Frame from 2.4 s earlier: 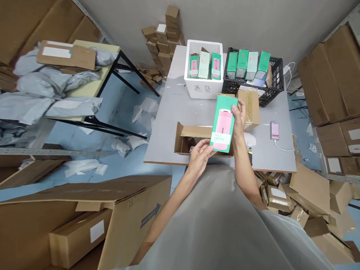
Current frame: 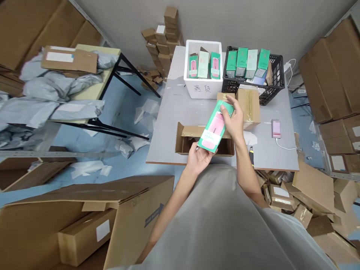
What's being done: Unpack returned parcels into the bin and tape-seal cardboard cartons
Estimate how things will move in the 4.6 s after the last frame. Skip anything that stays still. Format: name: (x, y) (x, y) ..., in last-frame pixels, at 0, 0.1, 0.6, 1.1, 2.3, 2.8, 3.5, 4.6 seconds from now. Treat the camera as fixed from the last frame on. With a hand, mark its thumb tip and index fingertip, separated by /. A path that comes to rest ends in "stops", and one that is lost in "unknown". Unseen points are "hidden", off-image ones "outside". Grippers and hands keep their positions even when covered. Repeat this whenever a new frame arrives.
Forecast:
green product box with pink picture: (216, 126) (216, 126) (216, 122) (216, 125) (201, 139) (212, 125) (217, 117) (189, 56)
left hand: (202, 139)/(210, 140) (202, 140)/(209, 140) (216, 145)/(205, 135) (208, 144)/(204, 137) (181, 115)/(192, 115) (188, 121)/(193, 120) (215, 129)/(209, 125) (187, 51)/(186, 53)
right hand: (220, 105)/(224, 95) (220, 105)/(224, 95) (216, 109)/(224, 100) (219, 110)/(222, 102) (201, 160)/(200, 161) (215, 129)/(219, 121) (222, 95)/(228, 92) (187, 50)/(186, 54)

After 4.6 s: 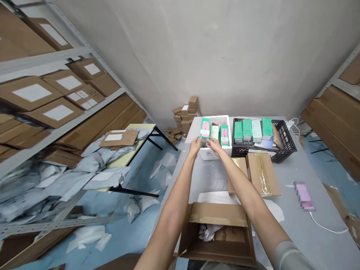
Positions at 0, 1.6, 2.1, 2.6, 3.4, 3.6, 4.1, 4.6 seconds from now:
open cardboard carton with packing paper: (217, 233) outside outside outside outside stops
left hand: (203, 134)/(203, 134) outside outside unknown

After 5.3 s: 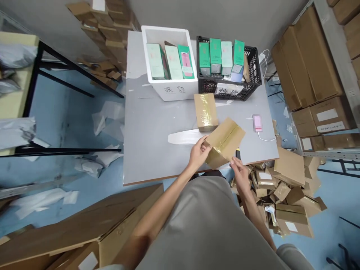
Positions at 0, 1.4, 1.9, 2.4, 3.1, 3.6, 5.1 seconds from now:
long taped carton with white label: (224, 143) (188, 158) (181, 161) (182, 159) (179, 160) (182, 157) (184, 156)
left hand: (210, 147)/(209, 136) (173, 179)/(172, 163) (155, 169)/(160, 167) (160, 174)/(164, 171) (151, 169)/(154, 165) (156, 170)/(159, 164) (167, 176)/(168, 171)
right hand: (231, 161)/(229, 157) (203, 167)/(204, 159) (198, 163)/(200, 160) (205, 164)/(204, 163) (200, 160)/(201, 156) (206, 160)/(206, 155) (203, 169)/(202, 163)

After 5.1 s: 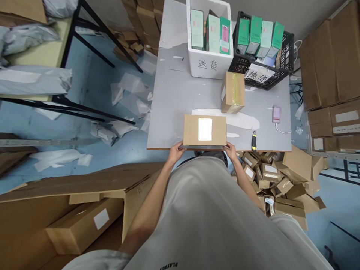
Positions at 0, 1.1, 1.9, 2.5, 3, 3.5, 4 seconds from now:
long taped carton with white label: (205, 131) (205, 133) (206, 134) (211, 131) (224, 132) (209, 132) (215, 130)
left hand: (188, 146)/(188, 142) (180, 140)/(181, 134) (183, 135)/(185, 135) (194, 134)/(197, 131) (226, 151)/(230, 140) (192, 139)/(189, 132) (196, 139)/(197, 131)
right hand: (222, 145)/(220, 141) (227, 139)/(226, 137) (225, 135)/(222, 137) (233, 136)/(229, 139) (240, 136)/(237, 143) (230, 136)/(226, 138) (235, 134)/(233, 130)

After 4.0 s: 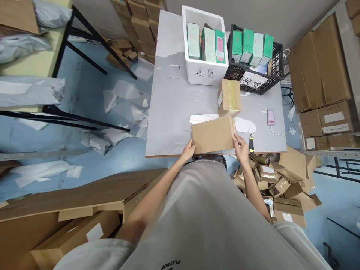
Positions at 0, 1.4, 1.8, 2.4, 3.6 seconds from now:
long taped carton with white label: (214, 135) (181, 136) (207, 136) (200, 135) (205, 137)
left hand: (195, 145)/(196, 137) (158, 139)/(154, 131) (186, 137)/(189, 132) (183, 136)/(185, 135) (193, 132)/(185, 125)
right hand: (234, 138)/(232, 134) (204, 139)/(202, 142) (224, 140)/(223, 139) (223, 137)/(223, 138) (225, 130)/(222, 138)

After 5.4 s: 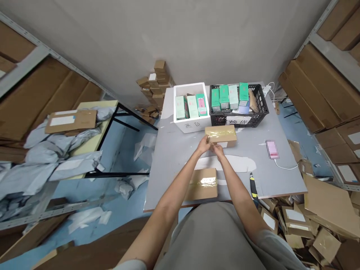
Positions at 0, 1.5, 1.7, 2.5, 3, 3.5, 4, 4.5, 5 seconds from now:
long taped carton with white label: (201, 184) (200, 184) (199, 184) (201, 182) (200, 182) (198, 182) (191, 185) (186, 184) (205, 181)
smaller taped carton with white label: (220, 137) (219, 129) stops
black and yellow utility knife: (254, 187) (190, 188) (183, 191) (178, 190) (221, 183) (226, 181) (233, 177) (214, 185) (217, 183)
left hand: (213, 141)/(212, 134) (178, 196)/(184, 181) (177, 196)/(184, 180) (179, 195)/(184, 179) (182, 192)/(183, 179) (184, 179)/(180, 180) (171, 180)/(168, 183) (163, 183)/(163, 184) (187, 181)/(189, 172)
right hand: (209, 142)/(210, 145) (191, 189)/(195, 182) (187, 192)/(188, 185) (185, 188)/(186, 186) (226, 183)/(225, 183) (228, 182)/(226, 179) (228, 181)/(229, 180) (206, 183)/(213, 184) (209, 181)/(217, 181)

